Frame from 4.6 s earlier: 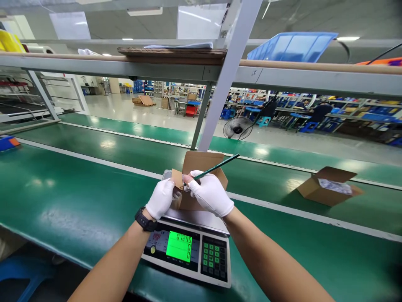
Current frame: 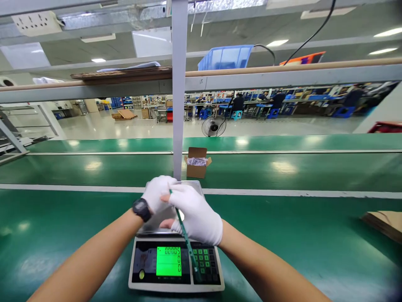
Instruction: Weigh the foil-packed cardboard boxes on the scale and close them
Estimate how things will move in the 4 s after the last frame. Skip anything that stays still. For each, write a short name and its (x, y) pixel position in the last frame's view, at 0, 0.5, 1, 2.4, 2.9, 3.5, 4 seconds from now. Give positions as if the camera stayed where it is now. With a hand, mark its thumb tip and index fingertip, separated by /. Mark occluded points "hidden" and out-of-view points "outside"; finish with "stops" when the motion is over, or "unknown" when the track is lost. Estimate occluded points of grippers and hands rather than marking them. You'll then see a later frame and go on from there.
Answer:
long green pen: (185, 235) (201, 167) (214, 160) (265, 237) (214, 199) (203, 207) (219, 174)
cardboard box with foil pack: (197, 164) (189, 162) (196, 162) (187, 188) (181, 188) stops
left hand: (162, 185)/(160, 185) (133, 203)/(128, 202) (131, 204)/(128, 203) (127, 211)/(131, 213) (156, 182)/(162, 191) (148, 181)/(155, 191) (150, 181)/(156, 191)
right hand: (163, 221)/(163, 199) (197, 164)/(199, 167) (207, 160)/(208, 162) (242, 209)/(240, 203) (178, 187)/(174, 184) (173, 185)/(170, 184) (180, 181)/(182, 193)

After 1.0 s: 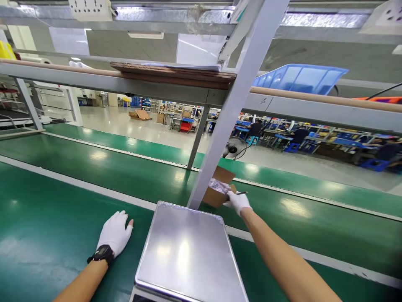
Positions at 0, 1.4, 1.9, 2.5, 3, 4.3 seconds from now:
long green pen: (241, 193) outside outside outside (323, 266) (232, 226)
cardboard box with foil pack: (217, 188) (206, 224) (210, 234) (208, 230) (211, 234) (206, 228)
left hand: (130, 220)/(127, 217) (128, 238)/(131, 240) (184, 224)/(184, 232) (170, 215)/(172, 226) (173, 216)/(174, 227) (175, 222)/(180, 225)
right hand: (231, 190)/(232, 192) (298, 296)/(288, 277) (227, 254)/(216, 241) (212, 238)/(204, 231) (236, 247)/(224, 257) (192, 226)/(194, 241)

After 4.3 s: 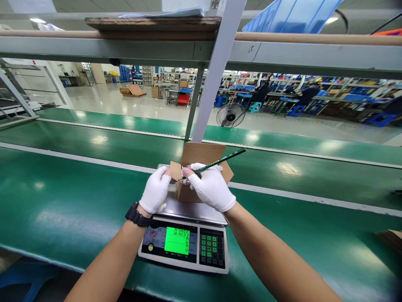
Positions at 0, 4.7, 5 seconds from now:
long green pen: (214, 164) (226, 204) (225, 205)
left hand: (172, 170)/(176, 173) (150, 174)/(146, 182) (147, 175)/(144, 183)
right hand: (184, 168)/(187, 179) (222, 190)/(218, 191) (220, 190)/(216, 191)

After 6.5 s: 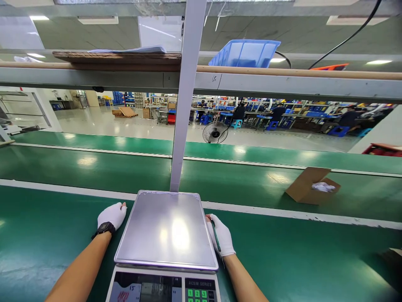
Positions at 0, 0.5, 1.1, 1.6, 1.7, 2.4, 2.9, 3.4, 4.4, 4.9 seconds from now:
long green pen: (215, 236) (215, 235) (215, 235) (215, 234) (215, 234) (216, 236) (216, 235) (216, 236) (215, 233) (229, 215)
cardboard box with foil pack: (312, 187) (312, 187) (312, 187) (312, 187) (312, 187) (312, 187) (312, 187) (312, 187) (312, 187) (235, 190)

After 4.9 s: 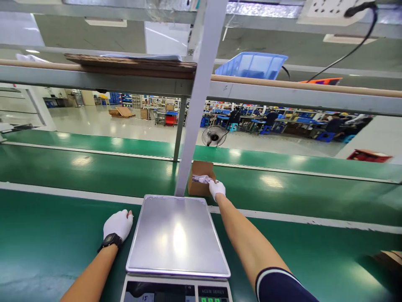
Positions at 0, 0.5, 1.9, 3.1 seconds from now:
long green pen: (236, 220) (255, 198) (286, 252) (203, 202)
cardboard box with foil pack: (249, 195) (212, 197) outside hidden
left hand: (130, 211)/(127, 221) (129, 213)/(126, 221) (164, 213)/(156, 224) (159, 213)/(167, 215)

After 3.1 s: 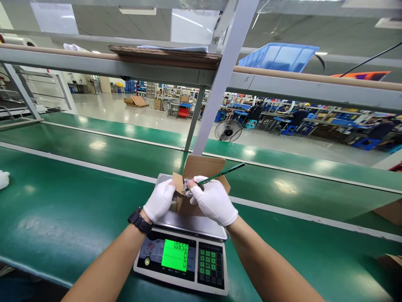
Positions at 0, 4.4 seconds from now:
long green pen: (215, 176) (239, 224)
left hand: (177, 182)/(182, 186) (145, 190)/(142, 191)
right hand: (188, 180)/(189, 192) (237, 211)/(231, 210)

